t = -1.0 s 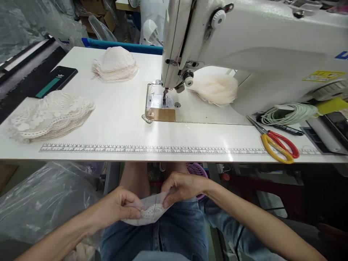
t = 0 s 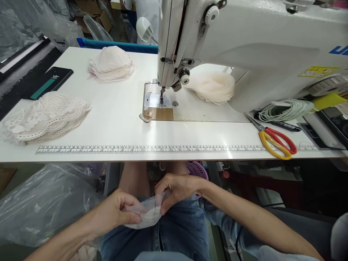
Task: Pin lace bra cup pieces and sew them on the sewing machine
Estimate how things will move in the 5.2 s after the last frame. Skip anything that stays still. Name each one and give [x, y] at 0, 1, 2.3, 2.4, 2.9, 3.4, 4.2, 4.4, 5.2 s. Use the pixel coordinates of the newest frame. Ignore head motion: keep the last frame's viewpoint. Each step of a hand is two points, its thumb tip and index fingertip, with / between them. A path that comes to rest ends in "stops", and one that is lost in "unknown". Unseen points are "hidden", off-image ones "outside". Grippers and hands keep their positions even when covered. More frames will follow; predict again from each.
sheer white lace bra cup piece: [147, 212] [150, 212] [153, 204] [150, 204] [149, 207] [150, 214] [178, 146] [171, 128] [157, 128]
left hand: [145, 220]/[147, 219] [150, 220]/[151, 222] [143, 212]/[141, 217] [140, 210]/[138, 216] [135, 215]/[131, 225] [143, 216]/[139, 221] [181, 131]/[174, 135] [172, 109]/[170, 115] [149, 147]/[159, 149]
right hand: [164, 220]/[158, 212] [163, 218]/[159, 212] [179, 211]/[170, 202] [181, 214]/[168, 201] [178, 212]/[169, 201] [159, 204]/[161, 202] [203, 141]/[194, 108] [188, 136]/[170, 111] [165, 138]/[165, 141]

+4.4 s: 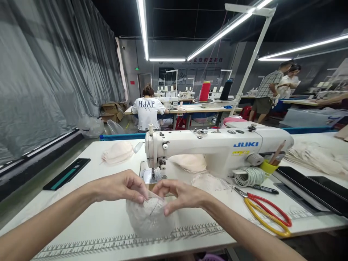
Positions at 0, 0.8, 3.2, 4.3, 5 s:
left hand: [148, 203]/[148, 205] [137, 236]/[147, 238] [139, 234]/[149, 233] [142, 228]/[149, 232] [142, 230]/[150, 228]
right hand: [161, 222]/[152, 198] [153, 222]/[154, 226] outside [156, 235]/[149, 236] [158, 236]/[152, 239]

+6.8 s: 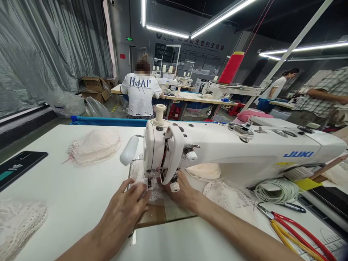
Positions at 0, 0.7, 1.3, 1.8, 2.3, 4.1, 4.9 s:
sheer white lace bra cup piece: [146, 185] [146, 188] [142, 179] [135, 179] hidden hidden hidden
sheer white lace bra cup piece: [228, 199] [228, 199] [228, 199] [228, 199] [228, 199] [228, 199] [227, 230]
left hand: [148, 198]/[152, 196] [143, 209]/[148, 208] [139, 196]/[146, 194] [119, 188]/[127, 202] unknown
right hand: [164, 180]/[164, 185] [152, 218]/[155, 207] [154, 212]/[154, 196] [145, 226]/[143, 208] unknown

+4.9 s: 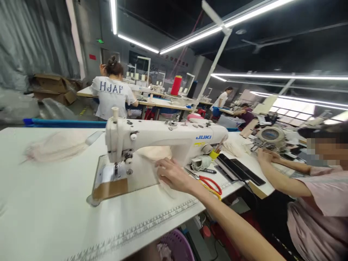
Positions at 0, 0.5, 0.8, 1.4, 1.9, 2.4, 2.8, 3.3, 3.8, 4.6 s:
sheer white lace bra cup piece: [169, 186] outside outside outside outside outside outside outside outside outside
right hand: [163, 175]/[161, 178] outside outside outside outside outside outside outside outside outside

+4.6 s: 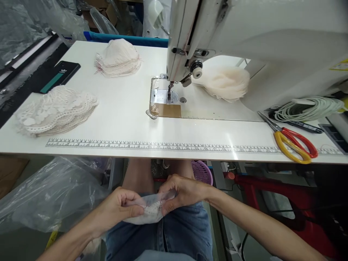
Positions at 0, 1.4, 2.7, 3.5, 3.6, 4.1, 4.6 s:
sheer white lace bra cup piece: [149, 209] [154, 196] [156, 205] [153, 207] [152, 207] stops
sheer white lace bra cup piece: [149, 213] [155, 199] [157, 208] [154, 211] [154, 211] [152, 211] [152, 208]
left hand: [149, 209]/[146, 214] [154, 202]/[146, 206] [158, 214]/[153, 212] [145, 214]/[151, 211] [144, 214]/[150, 212] [136, 221]/[150, 207] [146, 221]/[149, 212]
right hand: [164, 216]/[158, 210] [162, 203]/[159, 195] [161, 211]/[162, 206] [166, 200]/[168, 197] [166, 200]/[168, 197] [165, 199]/[165, 198] [153, 205]/[155, 204]

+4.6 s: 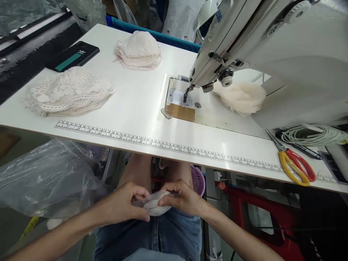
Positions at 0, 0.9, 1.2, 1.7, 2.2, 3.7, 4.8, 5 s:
sheer white lace bra cup piece: [155, 204] [158, 207] [156, 208] [157, 210] [156, 209] [156, 210] stops
sheer white lace bra cup piece: [156, 207] [158, 211] [156, 210] [157, 213] [157, 212] [156, 214] stops
left hand: [150, 219]/[152, 210] [156, 212]/[152, 214] [155, 212]/[148, 217] [157, 213]/[152, 219] [155, 214]/[146, 220] [152, 217]/[155, 216] [152, 217]/[145, 220] [152, 218]/[145, 221]
right hand: [158, 205]/[159, 204] [159, 213]/[160, 209] [162, 215]/[159, 210] [162, 219]/[161, 209] [160, 212]/[162, 210] [164, 220]/[164, 211] [162, 223]/[163, 208] [160, 223]/[161, 209]

